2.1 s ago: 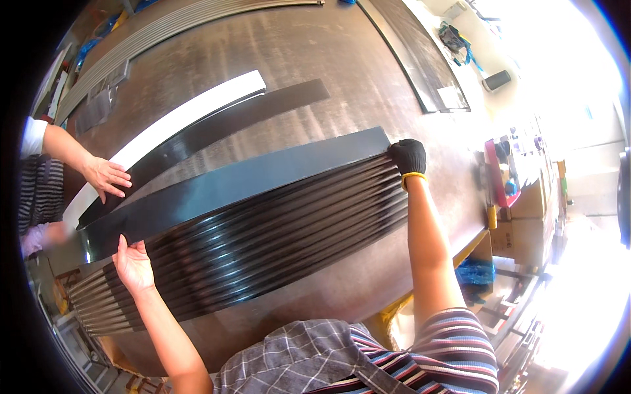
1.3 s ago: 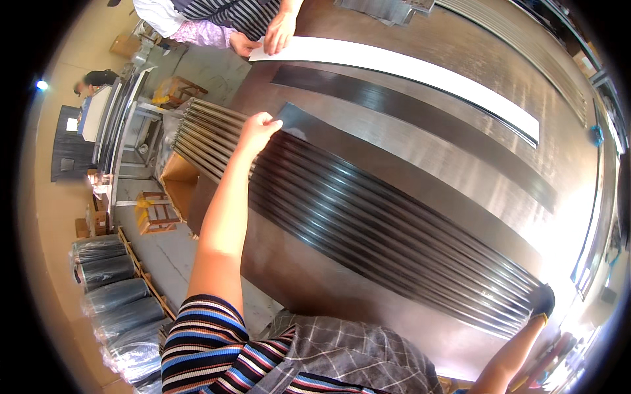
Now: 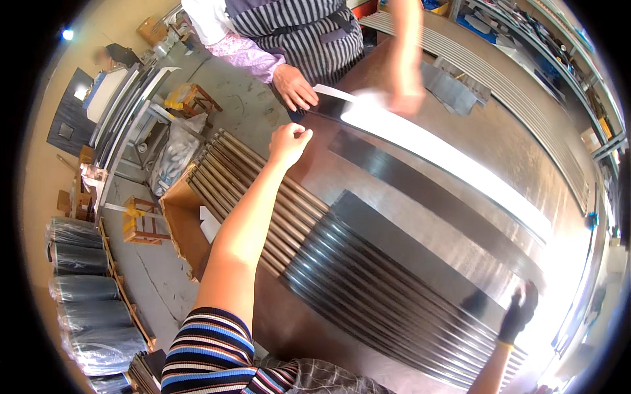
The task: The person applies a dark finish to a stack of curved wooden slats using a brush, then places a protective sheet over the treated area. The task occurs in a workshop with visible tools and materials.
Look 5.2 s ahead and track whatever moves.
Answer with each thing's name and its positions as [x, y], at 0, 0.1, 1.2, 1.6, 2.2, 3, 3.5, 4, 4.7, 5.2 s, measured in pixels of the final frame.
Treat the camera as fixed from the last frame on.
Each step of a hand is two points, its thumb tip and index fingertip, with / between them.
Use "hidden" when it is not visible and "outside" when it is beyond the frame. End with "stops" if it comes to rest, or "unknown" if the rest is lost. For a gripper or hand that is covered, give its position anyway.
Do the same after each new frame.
dark glossy flexible strip: [444, 205] [444, 205] [423, 200] [377, 184] [353, 190] [391, 210] [441, 250] [462, 266] [460, 276] [443, 264]
left hand: [310, 134]/[300, 131] [307, 122]/[299, 126] [278, 109]/[288, 98] [295, 168]/[330, 142] [395, 232]/[400, 227] [226, 176]/[234, 168] [313, 188]/[317, 185] [417, 221]/[421, 221] [417, 240]/[423, 232] [398, 219]/[399, 217]
right hand: [520, 294]/[529, 286] [485, 256]/[494, 238] [346, 185]/[365, 156] [381, 180]/[386, 174] [322, 321]/[345, 299] [501, 292]/[494, 282] [526, 347]/[522, 345] [530, 349]/[527, 349] [523, 349]/[522, 349] [512, 359]/[515, 358]

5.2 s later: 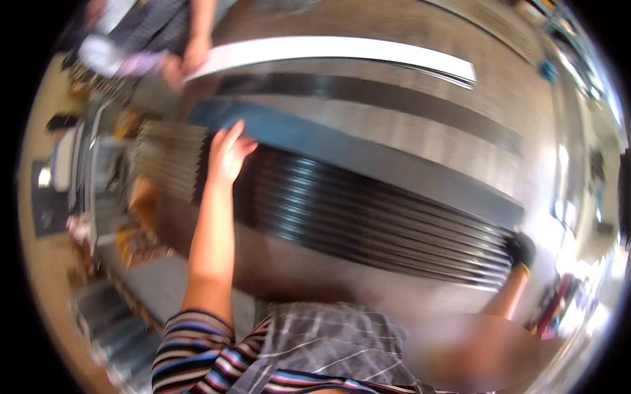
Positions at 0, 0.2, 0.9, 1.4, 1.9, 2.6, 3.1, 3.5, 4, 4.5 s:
dark glossy flexible strip: [365, 156] [345, 152] [364, 154] [370, 152] [389, 157] stops
dark glossy flexible strip: [380, 95] [380, 95] [380, 95] [380, 95] [380, 95] [319, 97] [248, 106] [206, 97] [212, 90] [257, 106]
left hand: [237, 125]/[242, 123] [203, 130]/[206, 135] [217, 139]/[209, 142] [207, 128]/[190, 127] [192, 102]/[193, 103] [158, 95]/[159, 85] [83, 123]/[92, 95] [145, 114]/[163, 71] [100, 141]/[95, 99] [113, 165]/[116, 157]
right hand: [508, 240]/[513, 238] [514, 231]/[511, 234] [523, 231]/[518, 235] [524, 215]/[528, 212] [355, 111]/[365, 97] [263, 105]/[275, 83] [177, 106]/[174, 98] [135, 131]/[129, 112] [222, 197]/[209, 179] [377, 143]/[367, 142]

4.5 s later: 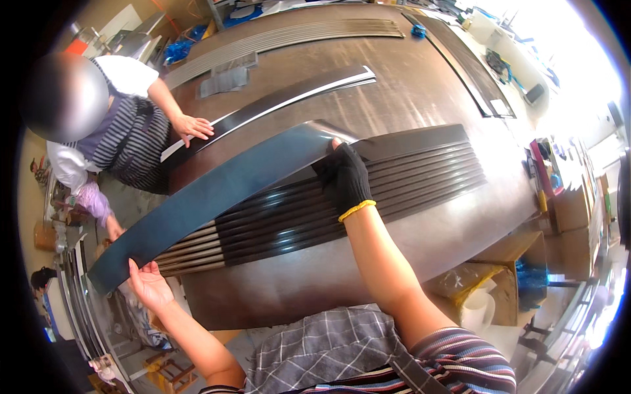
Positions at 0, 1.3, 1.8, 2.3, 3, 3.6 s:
dark glossy flexible strip: [227, 184] [340, 171] [338, 172] [308, 181] [323, 186] [335, 173]
left hand: [129, 261]/[129, 254] [243, 176]/[248, 178] [239, 179]/[244, 179] [185, 190]/[186, 192] [187, 215]/[182, 217] [191, 209]/[177, 212]
right hand: [339, 141]/[333, 144] [467, 147]/[467, 151] [467, 149]/[468, 152] [462, 170]/[468, 170] [471, 163]/[470, 173] [476, 151]/[476, 152]

